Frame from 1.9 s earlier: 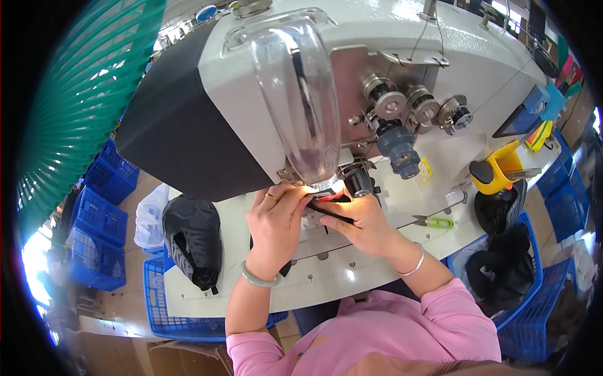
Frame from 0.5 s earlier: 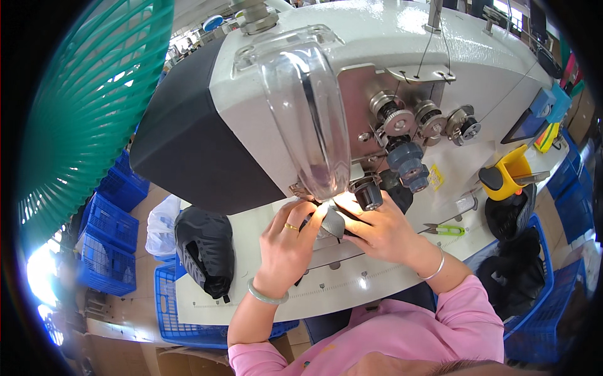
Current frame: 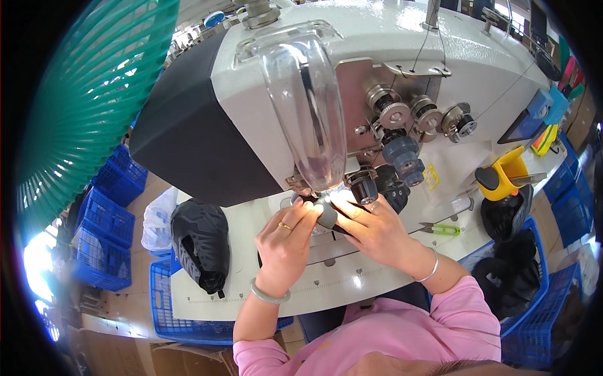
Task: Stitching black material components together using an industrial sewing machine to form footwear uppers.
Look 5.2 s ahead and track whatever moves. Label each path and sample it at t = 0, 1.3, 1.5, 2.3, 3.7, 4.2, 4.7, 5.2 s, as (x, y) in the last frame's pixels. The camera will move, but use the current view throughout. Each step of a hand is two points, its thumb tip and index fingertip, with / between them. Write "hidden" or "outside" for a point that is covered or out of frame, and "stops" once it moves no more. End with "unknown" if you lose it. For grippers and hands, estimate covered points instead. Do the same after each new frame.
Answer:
black shoe upper: (347, 212) (351, 217) (351, 217) (350, 213) (345, 208) (348, 206) (339, 199) (332, 189)
left hand: (310, 222)/(316, 211) (308, 225)/(316, 205) (306, 223)/(314, 204) (310, 214)/(314, 203) (311, 210)/(313, 204) (313, 210)/(310, 202) (319, 230)/(320, 206) (323, 228)/(320, 202)
right hand: (349, 233)/(333, 215) (345, 218)/(343, 196) (346, 220)/(341, 193) (337, 223)/(337, 194) (341, 212)/(355, 188) (332, 193)/(343, 189) (350, 215)/(343, 192) (346, 198)/(336, 186)

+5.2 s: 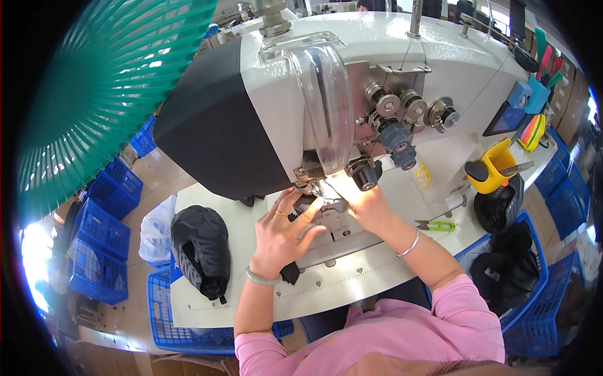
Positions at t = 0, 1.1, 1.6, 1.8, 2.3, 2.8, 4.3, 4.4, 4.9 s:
black shoe upper: (330, 190) (325, 264) (335, 275) (336, 276) (333, 275) (325, 272) (202, 250) stops
left hand: (323, 228)/(319, 203) (292, 232)/(282, 233) (314, 244)/(326, 253) (319, 252)/(327, 255) (303, 249)/(319, 246) (299, 278)/(287, 247) (367, 280)/(367, 275) (361, 277)/(360, 271) (355, 273)/(363, 268)
right hand: (344, 199)/(333, 188) (302, 238)/(293, 223) (333, 234)/(333, 252) (330, 231)/(332, 253) (328, 231)/(323, 251) (331, 234)/(323, 241) (338, 300)/(324, 273) (337, 300)/(321, 273) (339, 300)/(327, 278)

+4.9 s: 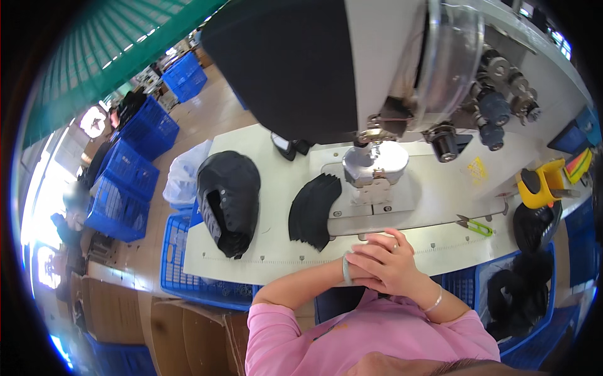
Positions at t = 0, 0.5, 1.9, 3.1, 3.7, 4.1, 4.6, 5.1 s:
black shoe upper: (535, 225) (532, 214) (399, 207) (403, 183) (399, 178) (399, 182) (403, 172) (402, 178)
curved black strip: (311, 209) (311, 209) (313, 185) (360, 186) (357, 185) (354, 190) (355, 201) (343, 213)
left hand: (383, 252)/(393, 249) (380, 229)/(390, 234) (314, 192)/(307, 166) (356, 193)/(367, 172) (355, 187)/(364, 169) (355, 189)/(364, 176) (358, 185)/(365, 169) (350, 175)/(355, 166)
right hand: (362, 277)/(356, 251) (524, 224)/(533, 210) (424, 211)/(406, 198) (421, 195)/(399, 175) (417, 201)/(388, 179) (414, 199)/(386, 182) (413, 182)/(394, 168) (379, 197)/(380, 172)

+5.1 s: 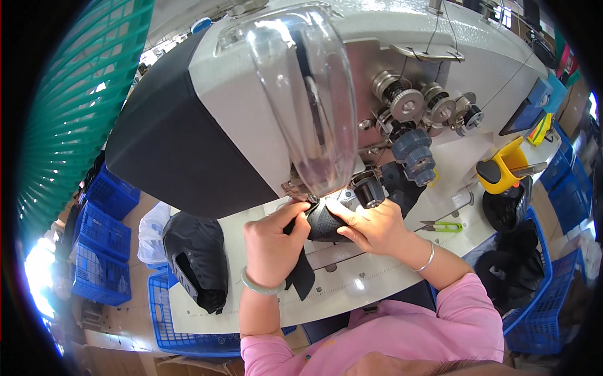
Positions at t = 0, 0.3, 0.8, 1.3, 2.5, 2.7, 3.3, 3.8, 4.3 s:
black shoe upper: (347, 218) (347, 221) (346, 218) (345, 211) (340, 209) (339, 210) (343, 206) stops
curved black strip: (300, 258) (306, 260) (315, 253) (337, 243) (344, 237) (344, 239) (342, 228) (337, 225) (337, 225)
left hand: (300, 218)/(303, 208) (309, 223)/(312, 211) (295, 250)/(311, 217) (303, 243)/(322, 218) (311, 234)/(318, 219) (311, 237)/(319, 220) (308, 228)/(318, 210) (308, 228)/(316, 212) (303, 230)/(313, 211)
right hand: (336, 231)/(331, 207) (337, 232)/(332, 207) (342, 218)/(341, 201) (347, 203)/(354, 193) (353, 232)/(340, 227) (345, 233)/(338, 224) (349, 219)/(336, 215) (343, 221)/(331, 211) (345, 222)/(333, 211)

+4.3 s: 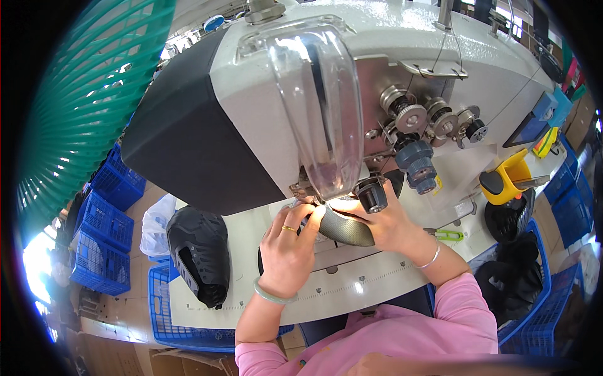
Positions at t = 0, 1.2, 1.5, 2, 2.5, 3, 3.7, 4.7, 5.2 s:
black shoe upper: (351, 211) (353, 212) (350, 211) (357, 219) stops
curved black strip: (341, 227) (338, 227) (330, 223) (341, 231) (338, 231) (332, 226) (338, 233) (335, 226) (333, 225)
left hand: (308, 231)/(318, 213) (312, 234)/(322, 214) (313, 222)/(314, 209) (315, 233)/(323, 221) (309, 233)/(321, 221) (310, 216)/(310, 207) (308, 235)/(319, 222) (306, 227)/(320, 211) (308, 227)/(317, 215)
right hand: (348, 226)/(338, 214) (349, 233)/(339, 220) (336, 230)/(332, 217) (346, 243)/(335, 228) (347, 240)/(336, 229) (333, 239)/(325, 221) (353, 240)/(340, 228) (351, 238)/(339, 226) (335, 242)/(336, 227)

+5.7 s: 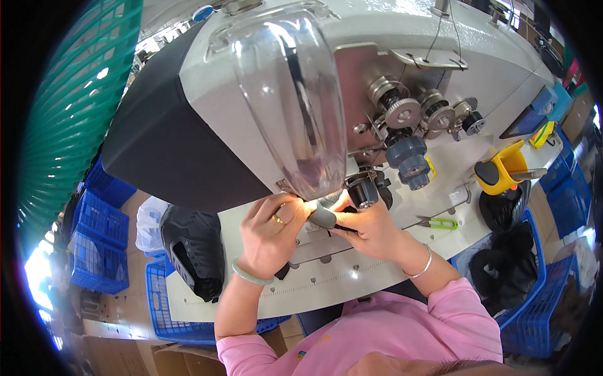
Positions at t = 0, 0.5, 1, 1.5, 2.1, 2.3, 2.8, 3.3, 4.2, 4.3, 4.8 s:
curved black strip: (322, 218) (322, 217) (317, 210) (320, 214) (317, 211) (317, 209) (313, 207) (313, 204) (313, 197) stops
right hand: (329, 235)/(324, 221) (346, 227)/(328, 215) (345, 224)/(328, 212) (341, 224)/(329, 209) (331, 233)/(326, 214) (329, 232)/(325, 213) (345, 215)/(338, 193) (336, 219)/(331, 195) (334, 220)/(330, 190) (331, 218)/(329, 192) (336, 188)/(344, 186)

